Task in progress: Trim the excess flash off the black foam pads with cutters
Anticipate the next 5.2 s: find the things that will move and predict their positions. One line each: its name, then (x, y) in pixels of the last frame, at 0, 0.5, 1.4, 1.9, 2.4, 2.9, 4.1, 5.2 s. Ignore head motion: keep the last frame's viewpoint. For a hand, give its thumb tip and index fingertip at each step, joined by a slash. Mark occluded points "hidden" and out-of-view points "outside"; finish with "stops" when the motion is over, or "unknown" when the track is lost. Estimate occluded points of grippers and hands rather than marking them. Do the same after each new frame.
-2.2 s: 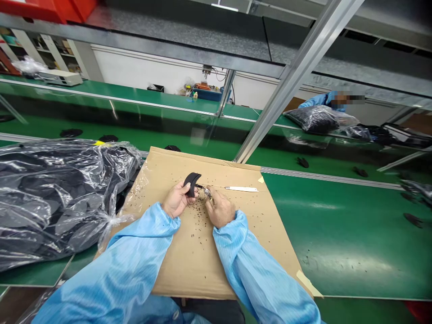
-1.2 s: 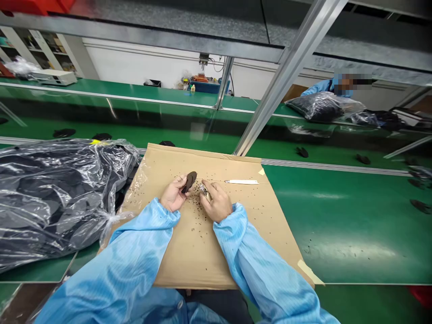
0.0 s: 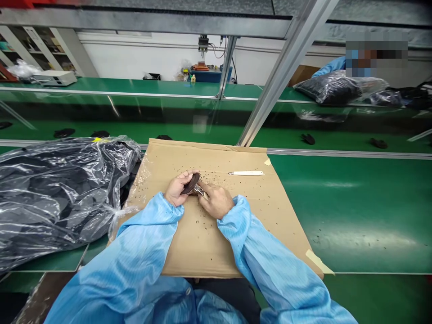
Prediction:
cream-handled cutters: (200, 191) (201, 192) (209, 166) (191, 164) (170, 161) (202, 187) (220, 183) (219, 189)
curved black pad with stem: (192, 184) (192, 184) (186, 163) (185, 165) (184, 168) (182, 170) (197, 189) hidden
oval black foam pad: hidden hidden hidden (135, 158) (157, 145) (194, 173) (201, 180) (203, 185)
left hand: (195, 176)/(197, 172) (195, 176)/(197, 173) (186, 164)/(184, 166) unknown
right hand: (201, 194)/(197, 184) (204, 196)/(197, 185) (208, 171)/(206, 162) (144, 172)/(135, 168) (169, 164)/(159, 150) (205, 191)/(197, 179) (209, 180)/(208, 175) (203, 188)/(217, 195)

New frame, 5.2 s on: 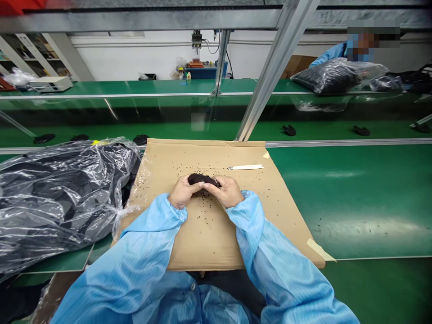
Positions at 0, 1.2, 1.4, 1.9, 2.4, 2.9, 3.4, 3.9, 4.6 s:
cream-handled cutters: (218, 184) (220, 200) (218, 200) (218, 201) (217, 199) (212, 198) (213, 197) (212, 199) (214, 194)
left hand: (206, 183)/(203, 181) (204, 184)/(205, 180) (204, 182)/(204, 177) (203, 179)/(204, 174) (204, 180)/(204, 175) (198, 173)/(200, 173) (199, 176)/(205, 173) (201, 178)/(203, 170) (198, 175)/(200, 168)
right hand: (203, 184)/(217, 191) (204, 184)/(214, 192) (205, 182)/(212, 189) (205, 181)/(215, 190) (205, 182)/(211, 190) (201, 186)/(202, 177) (205, 183)/(201, 183) (204, 183)/(200, 183) (211, 175)/(211, 171)

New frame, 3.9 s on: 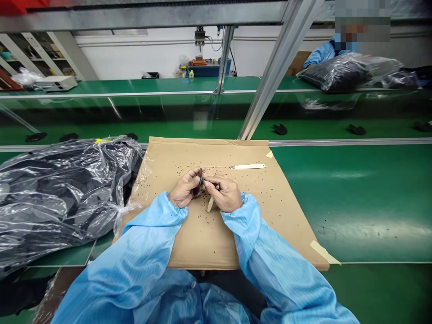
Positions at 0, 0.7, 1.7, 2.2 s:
cream-handled cutters: (213, 198) (215, 193) (212, 190) (216, 189)
oval black foam pad: (199, 183) (198, 174) (186, 141) (194, 125)
left hand: (202, 177)/(204, 169) (199, 174)/(201, 166) (188, 140)/(188, 136) (208, 148)/(203, 136)
right hand: (206, 182)/(201, 182) (213, 174)/(212, 170) (211, 172)/(212, 174) (214, 173)/(212, 179)

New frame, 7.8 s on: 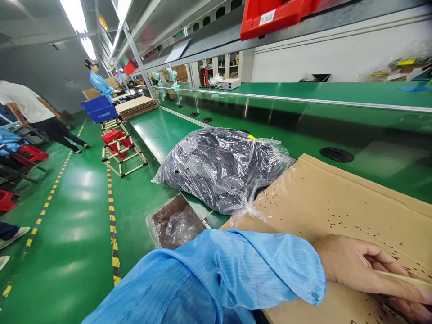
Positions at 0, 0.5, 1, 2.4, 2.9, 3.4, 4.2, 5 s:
curved black pad with stem: hidden hidden hidden outside outside outside (405, 263) (388, 279)

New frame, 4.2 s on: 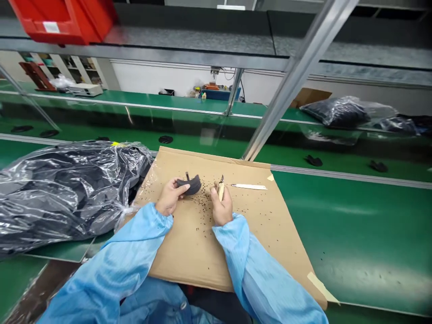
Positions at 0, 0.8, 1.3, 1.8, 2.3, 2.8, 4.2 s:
cream-handled cutters: (221, 188) (212, 186) (212, 190) (214, 194) (204, 196) stops
curved black pad with stem: (190, 185) (184, 198) (191, 206) (181, 189) (180, 189) (181, 189) (186, 187)
left hand: (190, 186)/(183, 182) (192, 192)/(196, 188) (196, 202)/(202, 193) (187, 183)/(185, 181) stops
right hand: (212, 189)/(213, 184) (210, 189)/(207, 184) (202, 193)/(212, 186) (204, 199)/(210, 193) (197, 200)/(201, 187) (198, 200)/(199, 190) (199, 200)/(198, 191)

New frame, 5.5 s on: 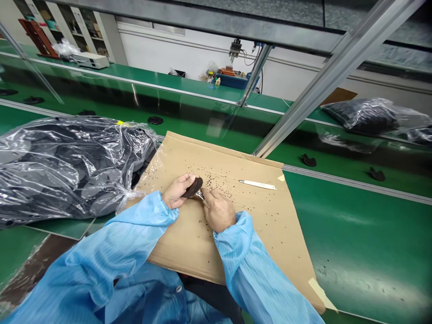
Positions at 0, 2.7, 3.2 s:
cream-handled cutters: (201, 196) (191, 146) (220, 183)
oval black foam pad: hidden (177, 154) (200, 180)
right hand: (206, 201)/(200, 190) (177, 155)/(180, 151) (209, 181)/(210, 178)

